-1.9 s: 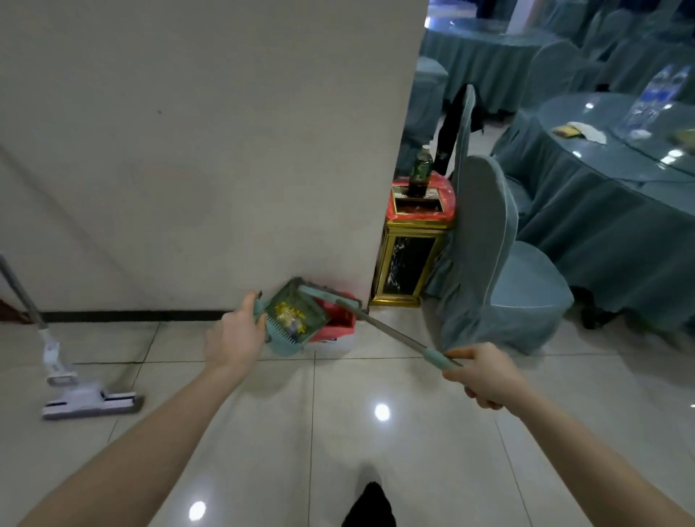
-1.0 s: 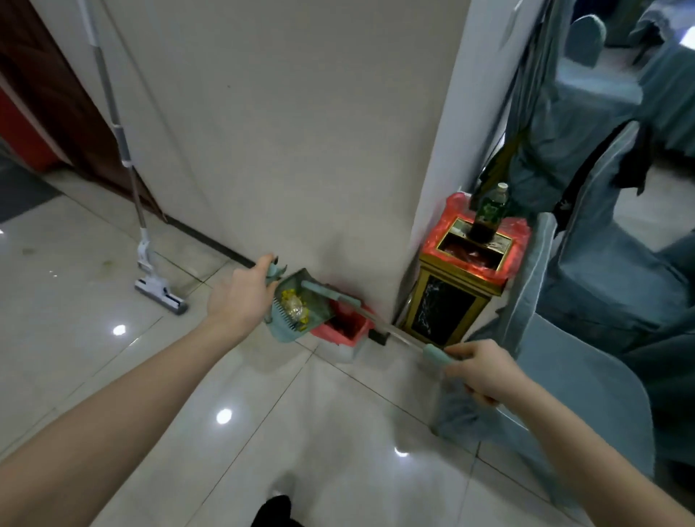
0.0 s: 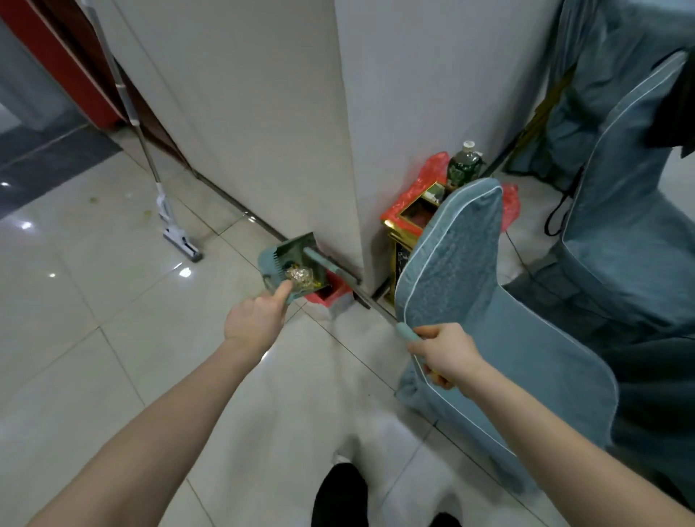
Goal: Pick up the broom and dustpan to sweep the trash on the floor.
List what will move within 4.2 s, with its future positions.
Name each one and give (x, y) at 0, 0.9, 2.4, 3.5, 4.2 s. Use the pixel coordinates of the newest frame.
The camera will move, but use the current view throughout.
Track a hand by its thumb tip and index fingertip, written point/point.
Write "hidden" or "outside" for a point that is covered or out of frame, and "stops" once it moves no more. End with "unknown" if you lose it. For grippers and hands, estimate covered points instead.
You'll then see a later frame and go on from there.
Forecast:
green dustpan: (291, 267) (276, 256) (292, 256) (283, 252) (280, 253)
green broom with yellow tip: (369, 300) (345, 291) (368, 312) (366, 311) (368, 317)
left hand: (287, 301)/(285, 283) (253, 296)/(264, 276) (274, 277)/(288, 263) (256, 278)/(277, 264) (248, 274)/(274, 264)
right hand: (412, 345)/(408, 331) (404, 338)/(393, 330) (420, 361)/(406, 350) (412, 358)/(401, 347) (414, 363)/(400, 358)

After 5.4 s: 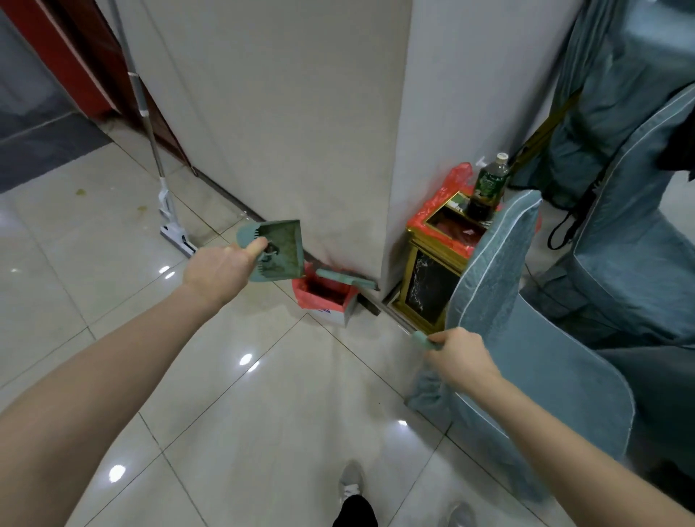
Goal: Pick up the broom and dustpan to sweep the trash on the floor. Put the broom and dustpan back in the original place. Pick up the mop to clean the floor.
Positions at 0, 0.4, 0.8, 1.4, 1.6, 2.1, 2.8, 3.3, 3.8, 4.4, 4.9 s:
green dustpan: (274, 249) (200, 280) (176, 289) (179, 232) (180, 226) (159, 215) (155, 205) (161, 205) (264, 295) stops
green broom with yellow tip: (386, 310) (306, 287) (237, 249) (179, 194) (166, 184) (139, 162) (133, 152) (138, 154) (268, 288) stops
left hand: (242, 262)/(252, 244) (172, 275)/(166, 254) (144, 275)/(136, 262) (161, 226)/(158, 218) (169, 219)/(166, 208) (184, 205)/(187, 200) (180, 198)/(194, 198) (186, 203)/(195, 200) (154, 175)/(163, 174) (84, 98)/(90, 96) (111, 71)/(107, 63)
right hand: (428, 346)/(423, 342) (353, 312)/(355, 301) (272, 252)/(267, 251) (186, 182)/(191, 187) (170, 168)/(175, 178) (148, 143)/(147, 159) (142, 130)/(141, 152) (148, 131)/(145, 152) (124, 100)/(121, 109) (69, 56)/(72, 58) (96, 34)/(95, 30)

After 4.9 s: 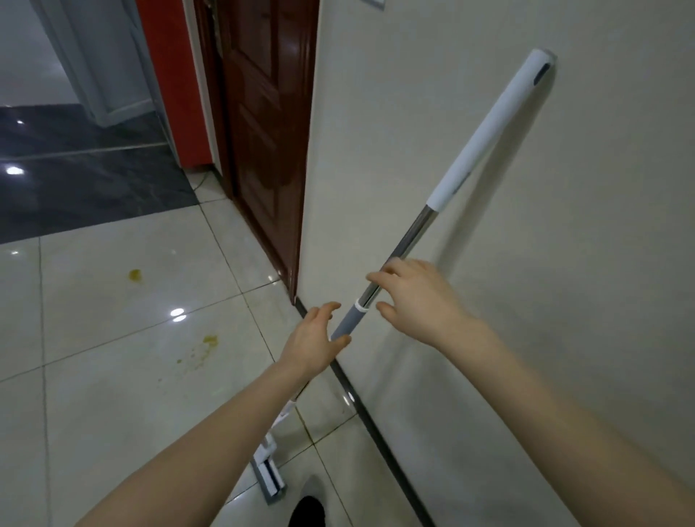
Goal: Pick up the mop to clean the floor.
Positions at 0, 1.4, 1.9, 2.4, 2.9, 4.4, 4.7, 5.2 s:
white and grey sponge mop: (350, 322) (236, 388) (238, 498) outside outside outside outside (101, 335)
left hand: (349, 335)/(338, 302) (217, 388)/(235, 381) (236, 519)/(243, 482) outside outside outside outside (152, 368)/(139, 365)
right hand: (381, 305)/(372, 280) (231, 375)/(239, 372) outside/(235, 503) outside outside outside outside (121, 432)/(124, 393)

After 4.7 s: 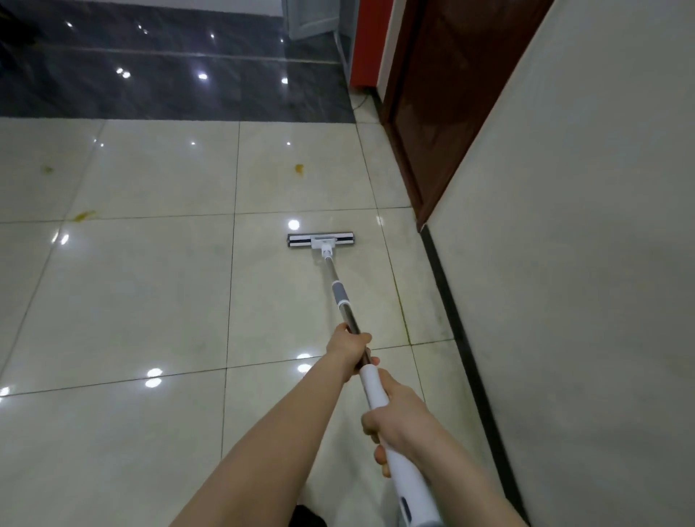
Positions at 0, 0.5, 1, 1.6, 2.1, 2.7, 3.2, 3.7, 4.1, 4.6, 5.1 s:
white and grey sponge mop: (340, 293) (345, 158) (324, 83) (277, 39) (293, 88) (317, 161) (274, 139) (165, 95) (148, 92) (250, 137) (192, 121)
left hand: (368, 338)/(360, 332) (370, 201)/(361, 197) (342, 119)/(339, 119) (292, 68)/(291, 73) (324, 120)/(321, 125) (361, 187)/(349, 193) (315, 164)/(307, 170) (208, 117)/(205, 122) (189, 120)/(185, 122) (291, 159)/(285, 158) (227, 153)/(225, 154)
right hand: (373, 422)/(364, 374) (376, 216)/(368, 200) (349, 119)/(344, 114) (291, 68)/(288, 61) (342, 117)/(328, 108) (417, 179)/(382, 162) (356, 160)/(327, 143) (228, 114)/(209, 107) (209, 117)/(190, 114) (336, 144)/(303, 141) (254, 143)/(236, 138)

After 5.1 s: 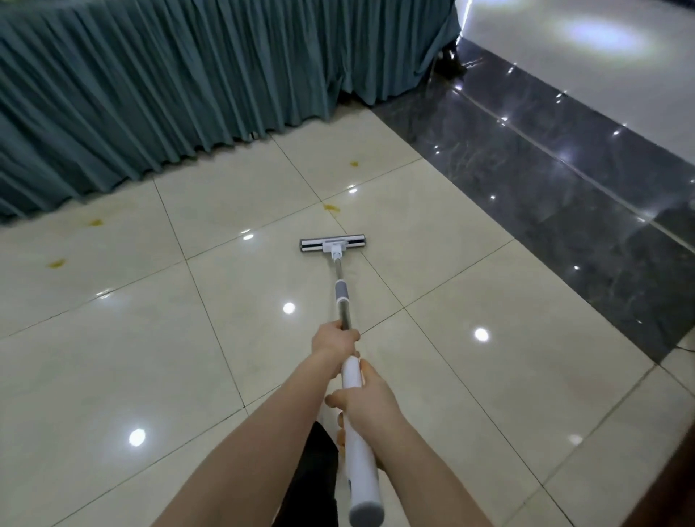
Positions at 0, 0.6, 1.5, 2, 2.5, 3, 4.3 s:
white and grey sponge mop: (342, 290) (331, 138) (383, 52) (407, 29) (472, 29) (554, 42) (589, 26)
left hand: (356, 335)/(357, 332) (349, 180)/(348, 183) (399, 82)/(395, 89) (430, 53)/(417, 62) (489, 50)/(474, 58) (562, 52)/(541, 68) (587, 41)/(580, 47)
right hand: (333, 402)/(333, 368) (330, 179)/(329, 160) (409, 64)/(400, 62) (453, 32)/(438, 36) (530, 27)/(511, 32) (617, 29)/(590, 34) (634, 19)/(613, 25)

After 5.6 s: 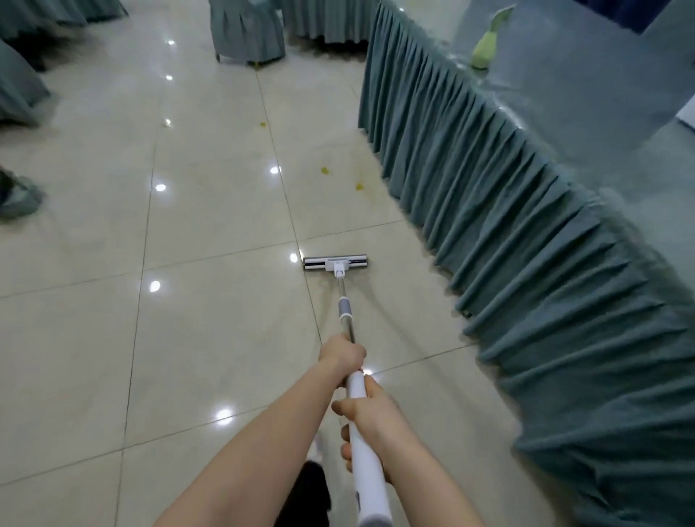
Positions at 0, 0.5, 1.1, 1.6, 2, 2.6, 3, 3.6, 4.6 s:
white and grey sponge mop: (344, 308) (342, 152) (365, 84) (382, 82) (403, 120) (471, 194) (533, 235) (459, 165) (383, 55)
left hand: (359, 352)/(359, 352) (357, 193)/(359, 196) (382, 112)/(377, 116) (399, 110)/(395, 112) (428, 155)/(424, 155) (498, 235)/(489, 231) (554, 275)/(549, 275) (473, 198)/(472, 199) (399, 80)/(397, 83)
right hand: (341, 409)/(335, 383) (343, 185)/(340, 177) (381, 104)/(374, 96) (405, 107)/(401, 101) (438, 149)/(429, 138) (527, 243)/(517, 229) (610, 304)/(597, 278) (489, 203)/(478, 199) (409, 72)/(399, 69)

